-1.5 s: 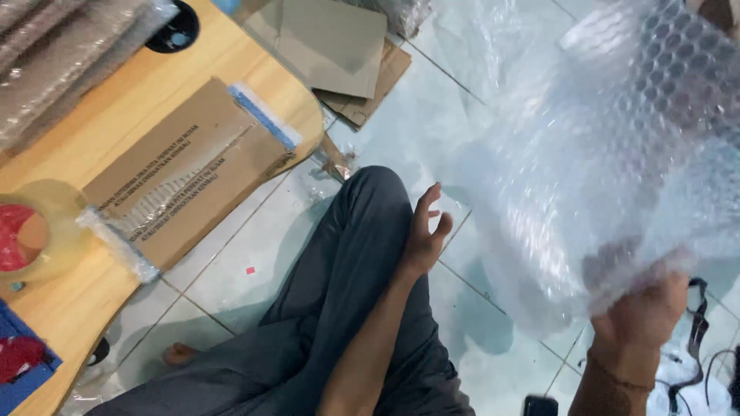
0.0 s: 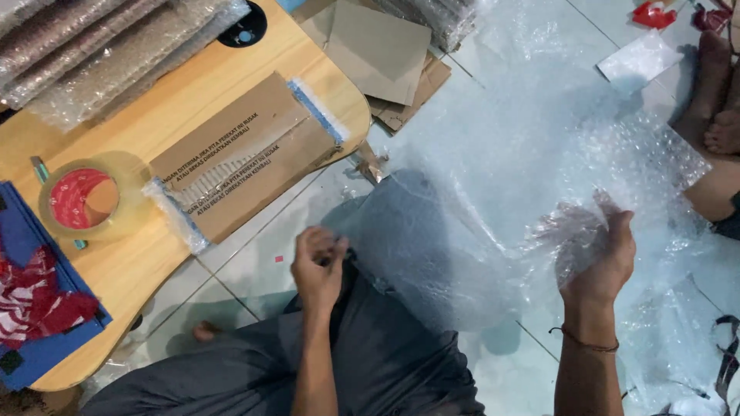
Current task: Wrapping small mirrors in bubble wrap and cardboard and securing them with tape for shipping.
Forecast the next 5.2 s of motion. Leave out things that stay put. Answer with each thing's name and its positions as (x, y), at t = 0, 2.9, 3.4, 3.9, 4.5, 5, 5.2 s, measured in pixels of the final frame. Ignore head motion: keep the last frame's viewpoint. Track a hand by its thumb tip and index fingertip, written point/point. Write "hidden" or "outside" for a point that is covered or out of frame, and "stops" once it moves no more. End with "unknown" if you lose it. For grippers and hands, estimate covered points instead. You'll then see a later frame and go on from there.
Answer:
clear bubble wrap sheet: (520, 214) (423, 234) (231, 114) (191, 127) (208, 103) (222, 97) (222, 100)
mirror wrapped in printed cardboard: (243, 159) (243, 159) (243, 159) (243, 159) (243, 159) (242, 159) (232, 170)
left hand: (345, 242)/(323, 229) (363, 242)/(364, 191) (149, 195)/(145, 199) (133, 136)/(104, 127) (244, 258)/(166, 149) (247, 268)/(179, 166) (232, 288)/(166, 180)

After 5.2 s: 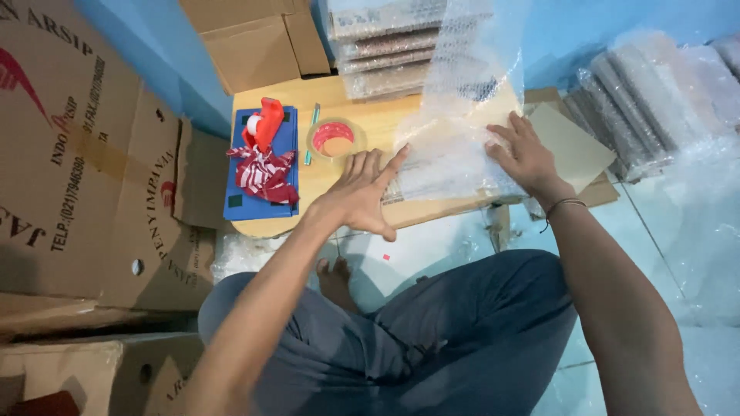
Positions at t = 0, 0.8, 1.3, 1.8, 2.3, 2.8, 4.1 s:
clear bubble wrap sheet: (462, 121) (465, 113) (457, 102) (451, 108) (446, 109) (447, 107) (444, 102)
mirror wrapped in printed cardboard: (439, 170) (404, 197) (470, 134) (461, 135) (453, 136) (443, 134) (435, 132)
left hand: (389, 244)/(405, 150) (298, 310)/(355, 201) (402, 193)/(440, 126) (406, 194)/(440, 132) (399, 191)/(431, 134) (420, 215)/(431, 165) (403, 165)/(414, 154)
right hand: (490, 143)/(491, 126) (492, 188)/(493, 163) (499, 210)/(494, 195) (496, 208)/(501, 201) (504, 201)/(509, 201) (490, 202)/(492, 197) (483, 164)/(491, 148)

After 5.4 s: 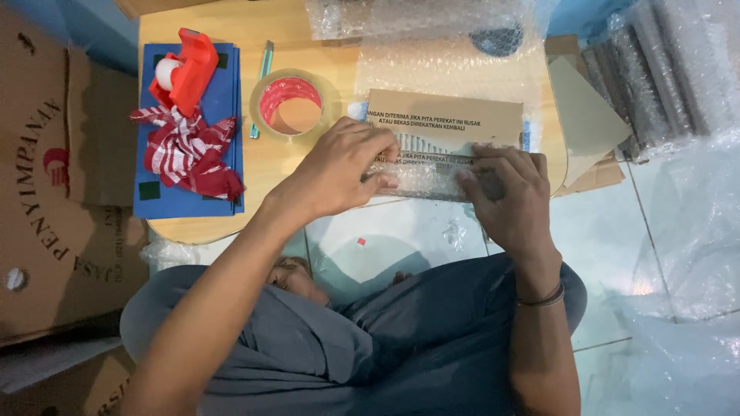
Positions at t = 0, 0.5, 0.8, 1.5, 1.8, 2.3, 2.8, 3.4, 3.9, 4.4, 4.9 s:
red tape dispenser: (184, 72) (184, 72) (184, 72) (193, 56) (222, 32) (456, 162) (447, 166) (447, 170) (439, 173) stops
left hand: (389, 186)/(386, 163) (387, 166)/(394, 147) (320, 128)/(297, 117) (216, 85)/(167, 52) (238, 78)/(208, 30) (443, 187)/(452, 141) (428, 177)/(457, 147) (417, 173)/(452, 153) (417, 180)/(440, 152) (422, 181)/(436, 147) (425, 182)/(438, 147)
right hand: (458, 173)/(468, 169) (458, 174)/(467, 163) (459, 179)/(470, 156) (461, 180)/(473, 155) (466, 180)/(475, 157) (482, 169)/(494, 150) (465, 182)/(473, 166) (482, 192)/(474, 190) (489, 194)/(484, 206) (497, 185)/(495, 199) (490, 191)/(495, 198)

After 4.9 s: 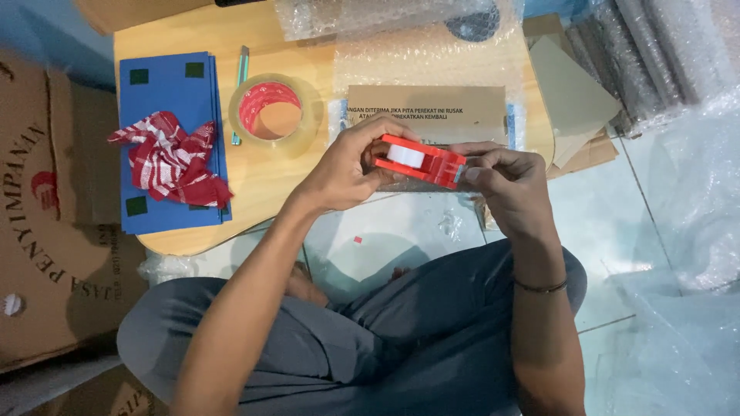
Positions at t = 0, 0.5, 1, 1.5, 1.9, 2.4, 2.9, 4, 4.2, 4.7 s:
red tape dispenser: (419, 161) (418, 160) (422, 163) (420, 164) (420, 162) (419, 159) (400, 140) (120, 112) (108, 123) hidden
left hand: (405, 174)/(413, 137) (404, 174)/(413, 137) (406, 176)/(415, 140) (403, 176)/(414, 141) (401, 174)/(412, 139) (404, 174)/(413, 137) (395, 163)/(392, 116) (176, 101)/(151, 61) (414, 152)/(431, 121) (451, 169)/(456, 143)
right hand: (471, 175)/(477, 182) (469, 179)/(476, 186) (465, 178)/(475, 187) (457, 179)/(471, 187) (458, 174)/(466, 181) (462, 168)/(465, 178) (479, 166)/(485, 178) (470, 174)/(480, 161) (459, 179)/(471, 142) (457, 184)/(477, 141)

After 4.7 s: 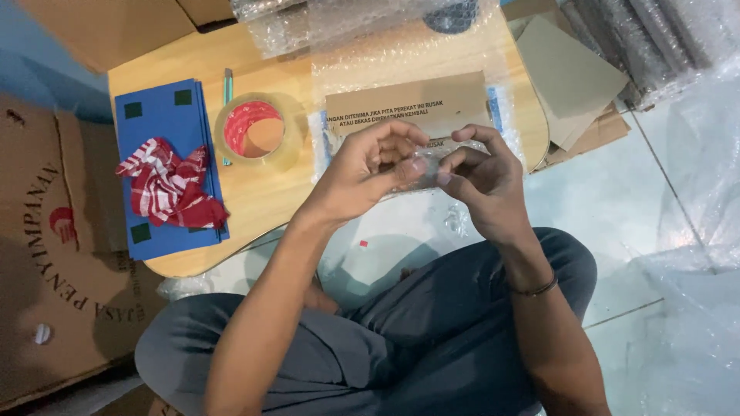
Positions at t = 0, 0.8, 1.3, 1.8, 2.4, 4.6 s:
clear bubble wrap sheet: (402, 67) (402, 67) (400, 72) (407, 71) (408, 71) (433, 85)
mirror wrapped in printed cardboard: (408, 133) (408, 133) (406, 137) (414, 138) (414, 139) (449, 131)
small strip of clear tape: (425, 169) (412, 136) (414, 142) (434, 150) (432, 152) hidden
left hand: (425, 167)/(429, 141) (405, 134)/(402, 118) (409, 140)/(406, 114) (422, 151)/(432, 126) (421, 153)/(429, 120) (215, 203)/(193, 171)
right hand: (440, 180)/(455, 135) (437, 160)/(473, 128) (431, 162)/(440, 134) (434, 157)/(442, 141) (428, 164)/(445, 139) (489, 149)/(491, 128)

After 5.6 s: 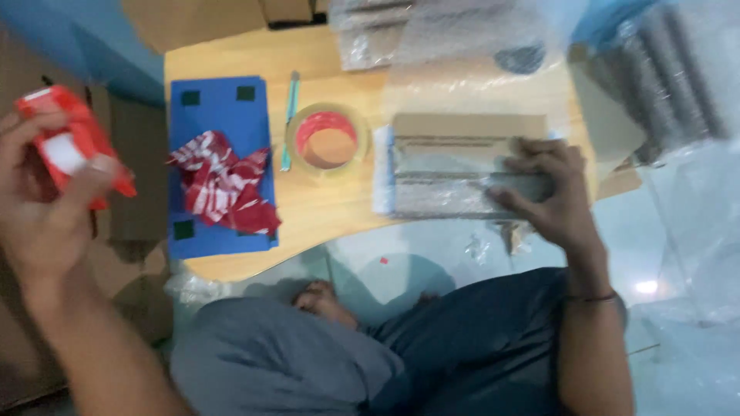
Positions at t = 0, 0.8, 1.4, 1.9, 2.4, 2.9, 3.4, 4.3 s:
clear bubble wrap sheet: (472, 104) (472, 108) (475, 111) (480, 129) (489, 146) (471, 202) (475, 213) (498, 247)
mirror wrapped in printed cardboard: (468, 165) (457, 172) (465, 175) (470, 206) (476, 212) (471, 198) (477, 196) (499, 235)
red tape dispenser: (72, 144) (244, 141) stops
left hand: (104, 172)/(65, 126) (303, 191)/(289, 118) (422, 235)/(451, 181) (414, 240)/(451, 212) (420, 244)/(454, 202) (416, 230)/(414, 213) (424, 218)/(428, 188) (429, 243)/(455, 234)
right hand: (491, 200)/(504, 167) (475, 187)/(494, 161) (479, 201)/(500, 163) (542, 90)/(601, 66) (581, 76)/(589, 77) (561, 257)/(533, 224) (518, 259)/(508, 253) (571, 259)/(578, 273)

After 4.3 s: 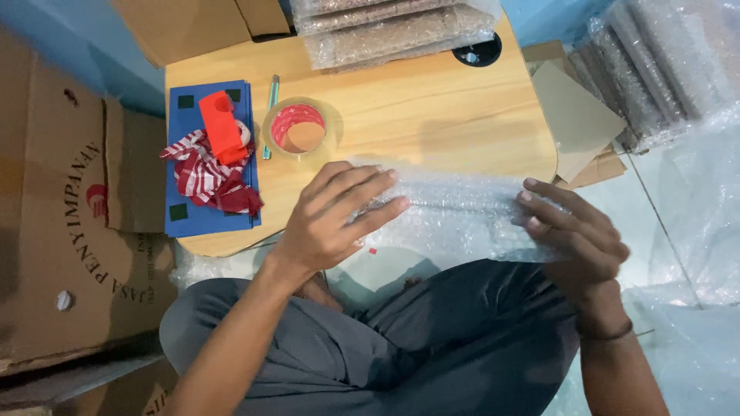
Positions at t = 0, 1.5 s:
clear bubble wrap sheet: (451, 214) (425, 167)
mirror wrapped in printed cardboard: (451, 202) (425, 167)
left hand: (387, 212)/(406, 199) (386, 144)/(396, 132)
right hand: (522, 223)/(530, 236) (433, 155)/(450, 122)

